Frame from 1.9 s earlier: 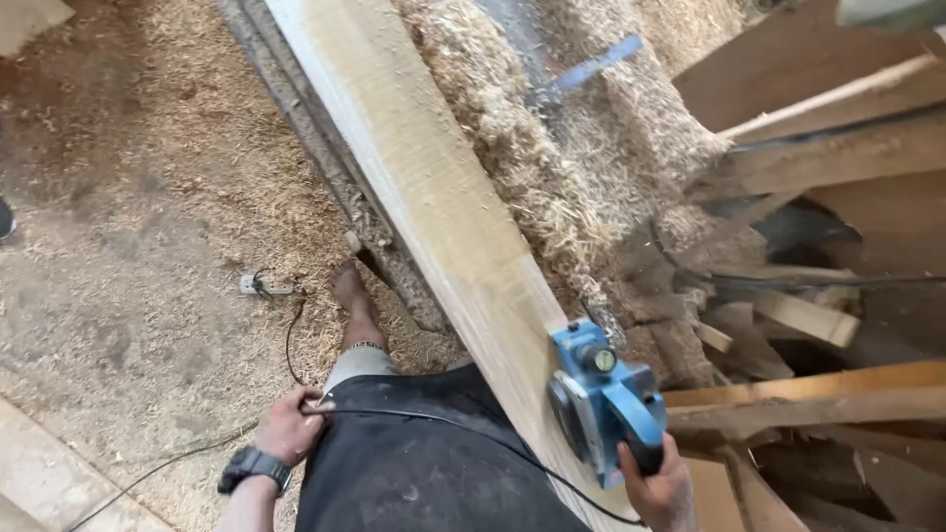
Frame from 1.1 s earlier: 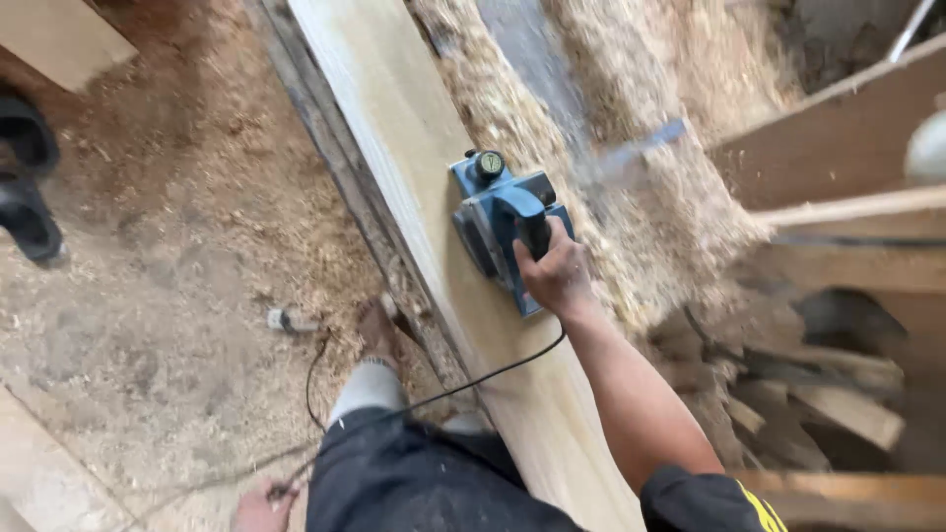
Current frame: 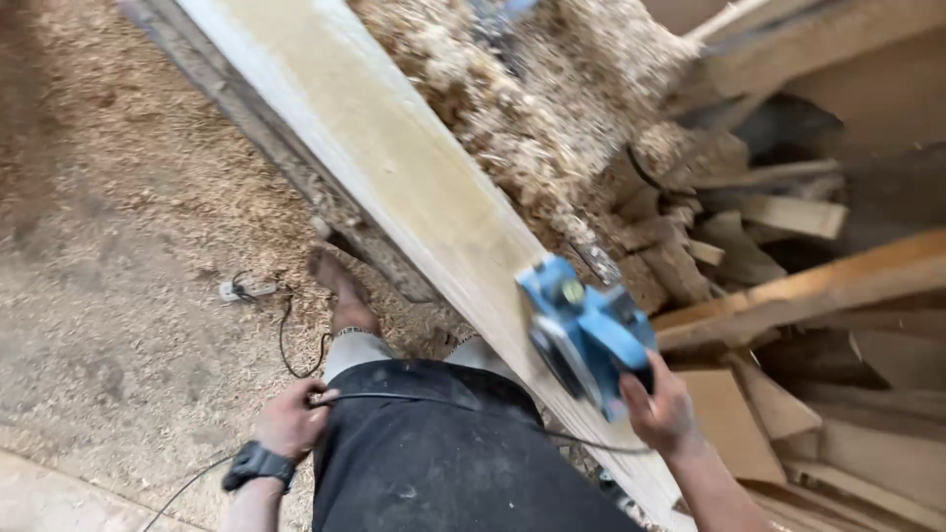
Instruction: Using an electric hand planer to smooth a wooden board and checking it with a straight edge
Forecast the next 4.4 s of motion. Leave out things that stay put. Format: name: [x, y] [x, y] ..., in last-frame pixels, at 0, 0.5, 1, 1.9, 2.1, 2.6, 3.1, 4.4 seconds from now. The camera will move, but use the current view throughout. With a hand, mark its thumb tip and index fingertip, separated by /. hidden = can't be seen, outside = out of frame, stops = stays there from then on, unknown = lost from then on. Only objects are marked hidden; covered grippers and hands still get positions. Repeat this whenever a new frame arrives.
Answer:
blue electric hand planer: [585, 337] [623, 378] [547, 273] outside outside [405, 145] [570, 350] outside
black power cord: [476, 409] [512, 423] [457, 390] [322, 236] [300, 202] [381, 336] [444, 355] [137, 129]
left hand: [334, 396]/[327, 389] [383, 409]/[376, 401] [325, 419]/[321, 422] [193, 363]/[191, 370] [184, 357]/[182, 362] [228, 428]/[226, 435] [311, 357]/[308, 334] [29, 230]/[48, 248]
right hand: [626, 379]/[631, 357] [645, 420]/[657, 408] [564, 307]/[584, 308] outside outside [443, 160]/[447, 161] [601, 387]/[607, 362] outside

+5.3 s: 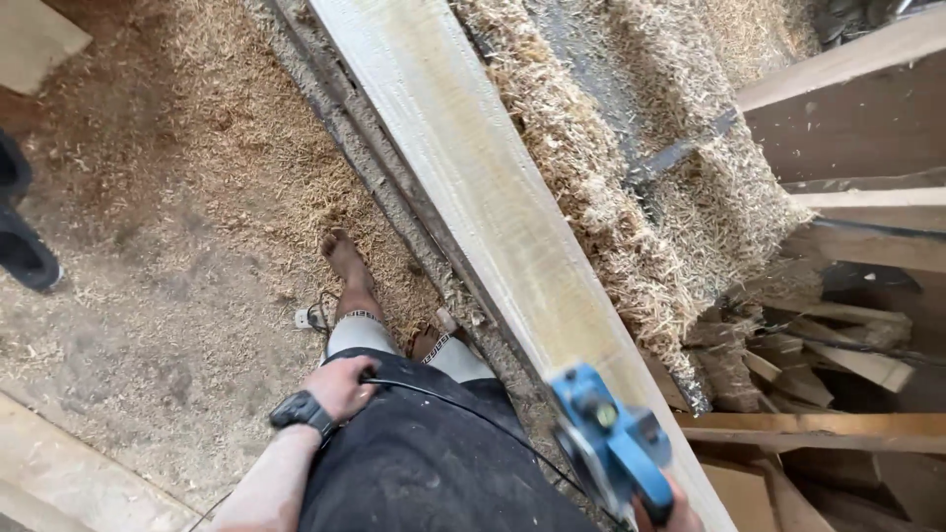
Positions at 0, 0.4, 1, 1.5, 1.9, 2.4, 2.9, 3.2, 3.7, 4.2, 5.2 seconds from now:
blue electric hand planer: [609, 440] [559, 366] [427, 148] outside outside [409, 13] [599, 301] [544, 214] outside outside [542, 228]
black power cord: [488, 423] [463, 372] [366, 266] [243, 116] [226, 93] [352, 199] [465, 288] [427, 249] [302, 130] [138, 46] [444, 217]
left hand: [375, 383]/[377, 370] [351, 358]/[348, 348] [237, 274]/[237, 280] [116, 175]/[125, 196] [137, 216]/[144, 231] [186, 227]/[188, 233] [344, 227]/[350, 210] [292, 186]/[295, 178] [128, 56]/[131, 61] [43, 35]/[45, 37] [340, 127]/[335, 124]
right hand: [631, 487]/[656, 461] [582, 417]/[604, 383] [448, 191]/[467, 152] outside outside [432, 43]/[454, 5] [617, 345]/[634, 333] [561, 257]/[574, 250] [432, 30]/[446, 26] outside [555, 278]/[565, 270]

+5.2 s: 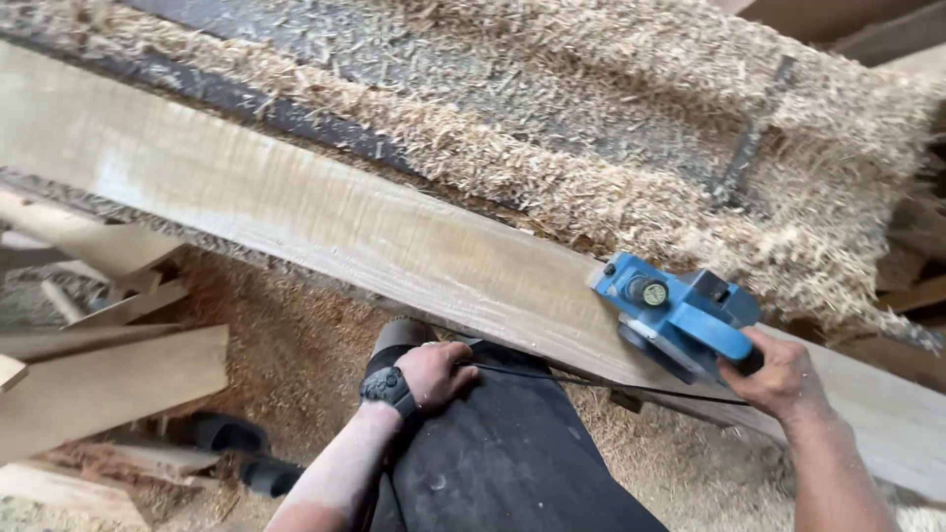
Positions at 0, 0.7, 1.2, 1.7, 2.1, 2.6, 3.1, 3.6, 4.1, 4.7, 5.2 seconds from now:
blue electric hand planer: [677, 318] [452, 228] [243, 149] outside [196, 156] [599, 285] [459, 231] [304, 176] [115, 104] outside [408, 231]
black power cord: [599, 384] [442, 348] [324, 322] [289, 279] [329, 344] [516, 367] [452, 352] [378, 334] [338, 303] [230, 249] [416, 346]
left hand: [477, 371]/[466, 361] [319, 349]/[315, 342] [211, 342]/[218, 335] [190, 365]/[196, 362] [228, 376]/[230, 372] [385, 373]/[384, 361] [326, 381]/[322, 374] [253, 362]/[255, 359] [222, 370]/[228, 371] [191, 387]/[202, 388] [300, 383]/[299, 374]
right hand: [724, 365]/[728, 351] [487, 265]/[495, 256] [278, 179]/[286, 170] outside/[10, 58] [197, 180]/[241, 167] [629, 329]/[646, 317] [485, 272]/[505, 261] [326, 206]/[340, 187] [133, 132]/[157, 119] outside [448, 242]/[457, 261]

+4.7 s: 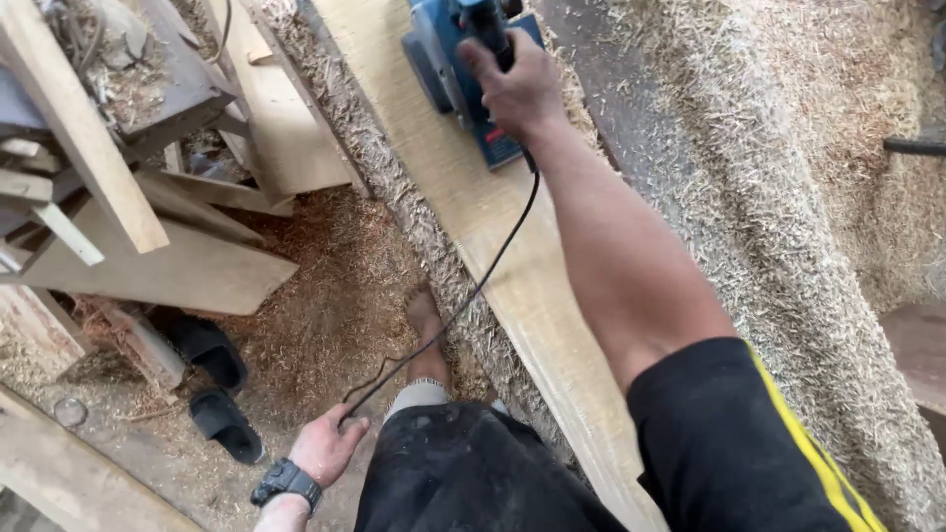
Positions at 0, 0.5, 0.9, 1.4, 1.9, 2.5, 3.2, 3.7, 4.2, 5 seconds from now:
blue electric hand planer: [470, 62] [694, 479] outside [686, 450] [631, 344] [539, 174] [436, 18] [648, 468] [639, 505] [509, 311]
black power cord: [466, 303] [577, 518] outside [579, 508] [557, 479] [541, 392] [456, 269] [550, 492] [545, 497] [464, 377]
left hand: [365, 416]/[357, 408] [455, 475]/[449, 456] [519, 493]/[509, 474] [451, 451]/[442, 439] [424, 446]/[416, 439] [400, 431]/[396, 429] [377, 421]/[378, 418] [432, 475]/[424, 462] [444, 482]/[435, 465] [372, 448]/[375, 453]
right hand: [472, 43]/[486, 50] outside outside [738, 510]/[718, 501] [674, 374]/[663, 384] [571, 170]/[567, 192] [454, 17]/outside [680, 529]/[702, 492] outside/[680, 523] [523, 334]/[543, 304]

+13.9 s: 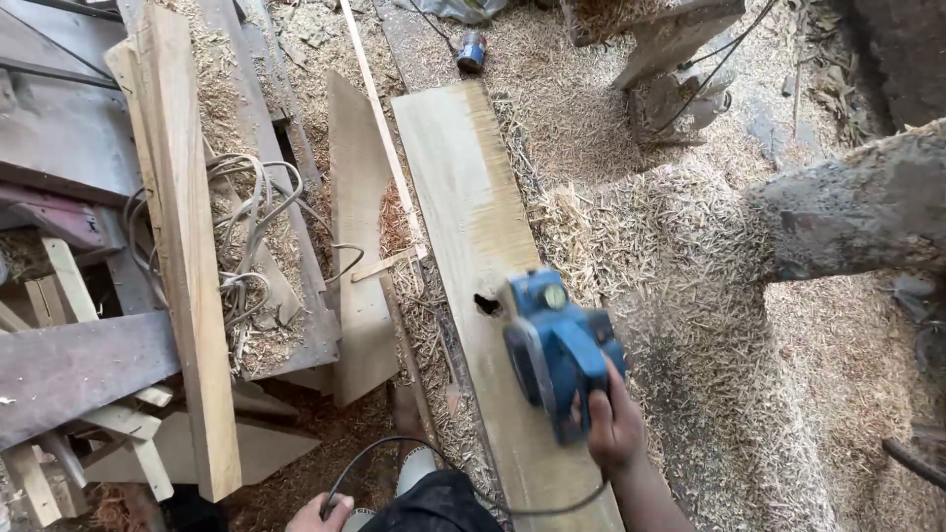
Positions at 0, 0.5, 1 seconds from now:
blue electric hand planer: [562, 352] [484, 128] [511, 235]
black power cord: [461, 476] [448, 446] [436, 419]
right hand: [599, 393]/[599, 355] [511, 118]/[509, 95] [545, 241]/[541, 218]

